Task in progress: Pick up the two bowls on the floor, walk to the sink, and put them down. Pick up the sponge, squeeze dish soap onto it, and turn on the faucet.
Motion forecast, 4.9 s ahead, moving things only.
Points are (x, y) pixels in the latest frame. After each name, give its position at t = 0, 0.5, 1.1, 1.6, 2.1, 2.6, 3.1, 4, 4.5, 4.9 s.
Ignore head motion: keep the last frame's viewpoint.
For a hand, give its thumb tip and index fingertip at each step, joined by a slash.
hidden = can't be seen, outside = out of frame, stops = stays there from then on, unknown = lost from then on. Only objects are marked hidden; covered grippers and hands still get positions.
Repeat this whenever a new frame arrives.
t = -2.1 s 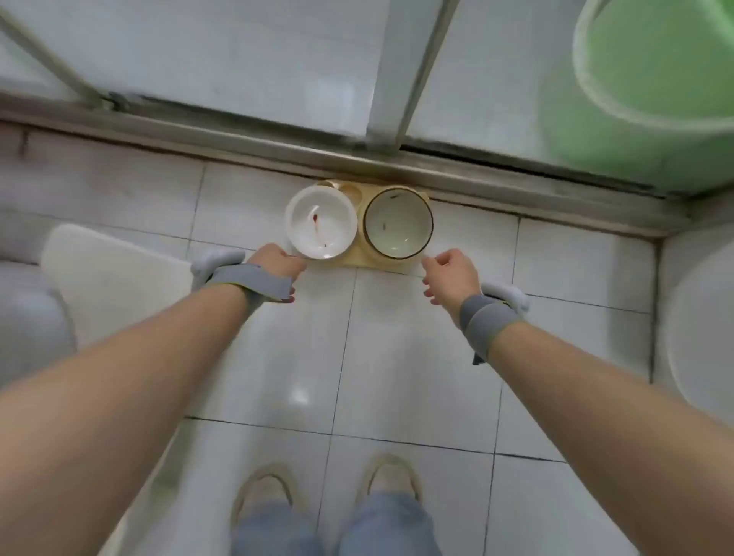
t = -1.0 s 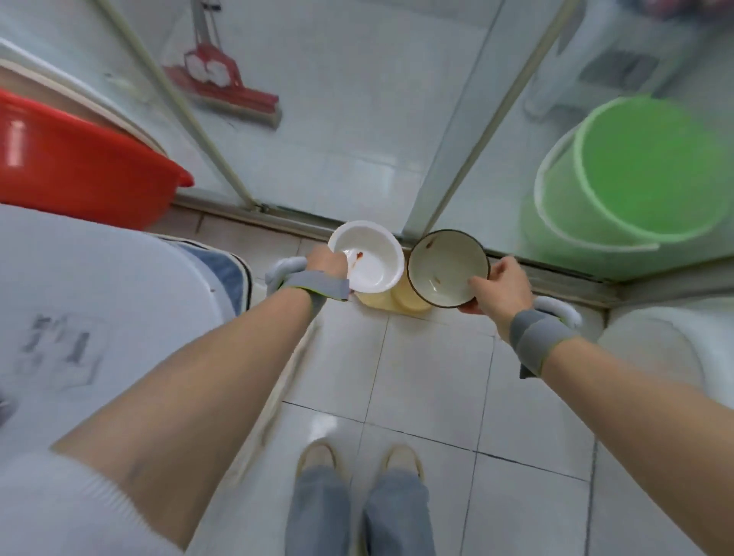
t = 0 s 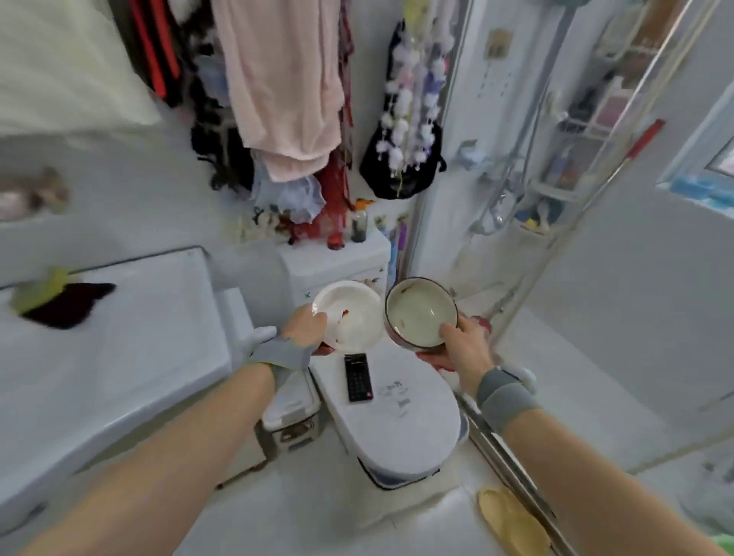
white bowl: (347, 315) outside outside outside outside outside stops
dark-rimmed ceramic bowl: (421, 313) (40, 342) outside outside outside outside stops
green and yellow sponge: (40, 290) (40, 290) (40, 290) (40, 290) (40, 290) (40, 290) (24, 298) outside outside outside
left hand: (307, 316)/(309, 316) outside outside outside outside outside outside outside outside outside
right hand: (430, 333)/(422, 316) (61, 353)/(62, 348) outside outside outside outside outside outside outside outside

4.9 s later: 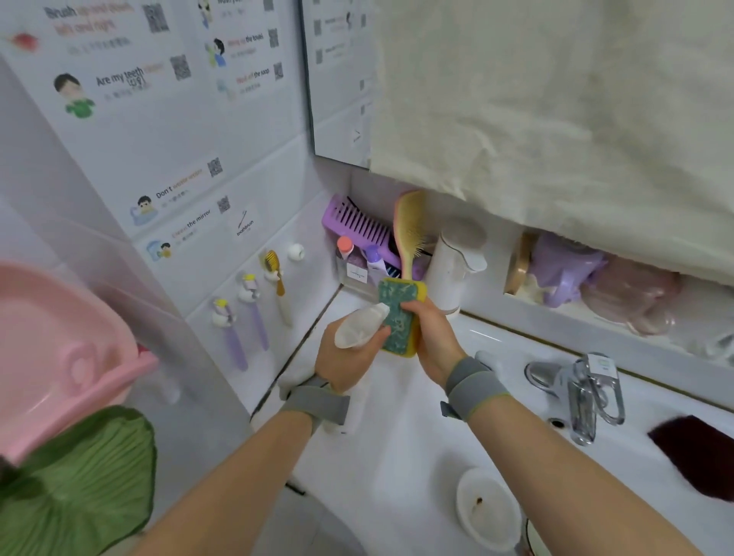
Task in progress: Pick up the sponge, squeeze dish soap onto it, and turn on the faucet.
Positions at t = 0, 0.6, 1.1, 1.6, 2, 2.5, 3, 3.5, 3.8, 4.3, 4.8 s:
green and yellow sponge: (400, 316) (413, 320) (421, 309) (423, 308) (410, 341) (408, 342) (422, 359) (457, 408) (523, 444) (635, 500) (666, 511)
translucent white soap spray bottle: (350, 367) (350, 383) (357, 388) (353, 386) (348, 382) (348, 380) (341, 325) (341, 335) stops
left hand: (391, 328)/(378, 324) (393, 337)/(384, 343) (401, 344)/(392, 355) (400, 339)/(390, 351) (391, 332)/(379, 350) (389, 327)/(377, 347) (367, 300)/(349, 288) (367, 383)/(349, 372) (449, 423)/(453, 435) (620, 428)/(607, 387) (609, 423)/(609, 380)
right hand: (400, 307)/(394, 293) (419, 309)/(410, 302) (428, 303)/(421, 293) (430, 300)/(424, 291) (415, 326)/(407, 324) (414, 327)/(404, 324) (427, 350)/(414, 332) (483, 372)/(451, 383) (541, 405)/(519, 414) (659, 466)/(621, 462) (695, 469)/(644, 470)

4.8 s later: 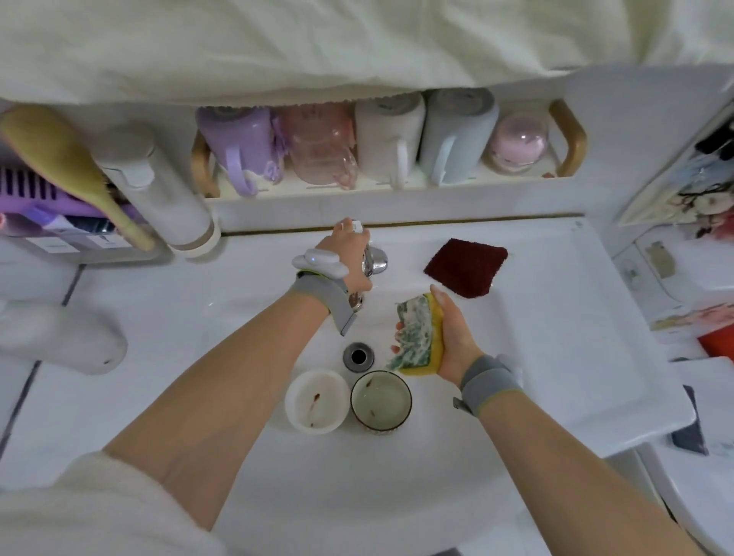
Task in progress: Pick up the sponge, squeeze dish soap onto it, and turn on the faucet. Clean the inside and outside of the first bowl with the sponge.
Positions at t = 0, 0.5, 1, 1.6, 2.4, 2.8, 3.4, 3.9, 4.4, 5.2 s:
white bowl: (317, 401) (317, 401) (317, 401) (317, 401) (313, 392) (333, 343) (309, 331) (259, 287) (283, 320) (290, 306)
green and yellow sponge: (419, 334) (420, 336) (421, 344) (396, 356) (392, 374) (411, 361) (405, 360) (354, 334) (383, 319) (383, 318)
left hand: (366, 282)/(362, 242) (369, 276)/(359, 251) (367, 272)/(360, 249) (304, 355)/(296, 344) (304, 395)/(300, 393) (327, 350)/(327, 336) (286, 343)/(283, 307) (201, 318)/(251, 266) (270, 352)/(283, 314) (235, 286)/(298, 281)
right hand: (430, 289)/(395, 310) (435, 293)/(398, 312) (434, 301)/(402, 322) (389, 314)/(381, 338) (397, 334)/(383, 358) (421, 319)/(402, 343) (418, 318)/(396, 334) (347, 307)/(339, 312) (377, 288)/(368, 305) (382, 295)/(367, 294)

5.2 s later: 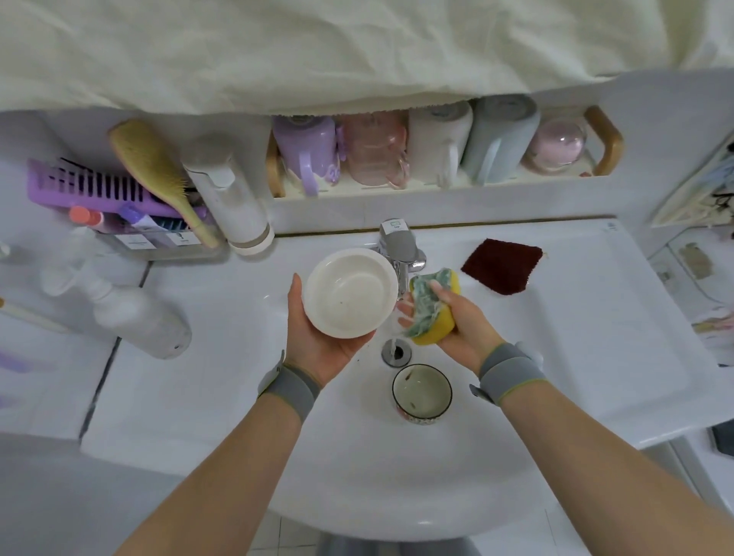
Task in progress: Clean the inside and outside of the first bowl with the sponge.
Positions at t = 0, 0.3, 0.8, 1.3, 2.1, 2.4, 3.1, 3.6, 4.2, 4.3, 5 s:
white bowl: (350, 292) (375, 289) (385, 306) (386, 298) (375, 287) (375, 299) (379, 325) (380, 323) (387, 321) (394, 328) (384, 340)
green and yellow sponge: (431, 306) (454, 290) (387, 332) (372, 299) (374, 303) (368, 315) (378, 335) (377, 338) (385, 330) (393, 301) (370, 317)
left hand: (306, 272)/(355, 270) (325, 267)/(378, 265) (362, 286)/(397, 287) (364, 278)/(398, 280) (362, 269)/(398, 267) (363, 280)/(399, 277) (369, 294)/(403, 298) (370, 294)/(405, 299) (377, 288)/(407, 295) (391, 291)/(419, 300) (373, 299)/(407, 307)
right hand: (431, 284)/(415, 285) (457, 258)/(451, 274) (394, 329)/(387, 325) (377, 306)/(373, 305) (372, 299)/(382, 314) (376, 309)/(371, 315) (375, 331)/(377, 342) (375, 332)/(384, 353) (388, 327)/(388, 342) (394, 301)/(392, 308) (374, 309)/(373, 310)

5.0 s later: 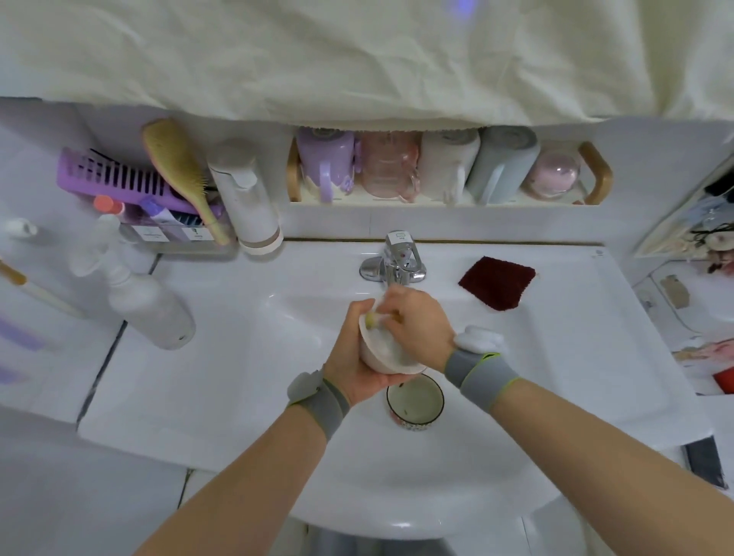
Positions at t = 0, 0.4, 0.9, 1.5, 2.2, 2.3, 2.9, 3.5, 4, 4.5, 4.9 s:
white bowl: (390, 339) (380, 311) (388, 321) (397, 310) (407, 320) (408, 319) (412, 304) (405, 318) (410, 295) (402, 330) (414, 303)
green and yellow sponge: (375, 319) (382, 313) (395, 368) (463, 272) (446, 325) (452, 295) (425, 339) (434, 323) (436, 303) (420, 310) (440, 286)
left hand: (381, 302)/(411, 311) (379, 285)/(409, 299) (383, 292)/(400, 305) (397, 276)/(408, 286) (387, 326)/(388, 302) (388, 329)/(391, 299) (380, 309)/(412, 277) (376, 308)/(405, 284) (388, 278)/(413, 278) (397, 301)/(411, 294) (395, 304)/(403, 279)
right hand: (380, 312)/(378, 313) (376, 312)/(371, 315) (400, 387)/(379, 344) (466, 304)/(457, 259) (429, 323)/(432, 336) (447, 300)/(446, 296) (433, 353)/(412, 333) (441, 317)/(427, 315) (454, 291)/(442, 293) (439, 298)/(417, 308) (423, 300)/(430, 269)

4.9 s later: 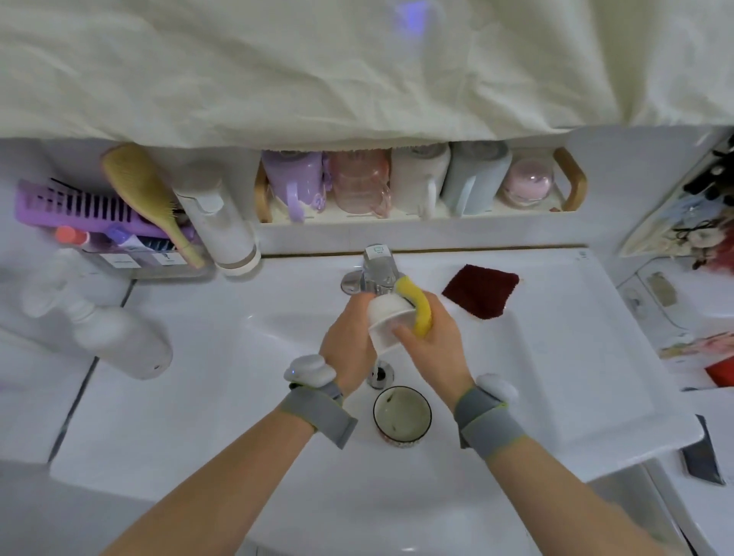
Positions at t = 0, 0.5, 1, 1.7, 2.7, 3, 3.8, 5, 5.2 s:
white bowl: (390, 322) (385, 339) (378, 324) (375, 314) (385, 327) (384, 332) (388, 310) (381, 329) (370, 319)
green and yellow sponge: (415, 304) (408, 312) (424, 307) (415, 299) (428, 313) (407, 314) (421, 298) (397, 308) (393, 324)
left hand: (370, 325)/(378, 298) (357, 331)/(372, 305) (353, 342)/(366, 308) (346, 325)/(360, 293) (355, 345)/(374, 314) (349, 331)/(363, 306) (367, 335)/(365, 329) (357, 303)/(369, 307) (330, 262)/(353, 281)
right hand: (398, 320)/(404, 286) (417, 331)/(415, 314) (412, 312)/(420, 311) (410, 296)/(420, 293) (420, 319)/(427, 315) (417, 330)/(417, 317) (433, 327)/(431, 304) (398, 317)/(380, 286) (387, 317)/(371, 282)

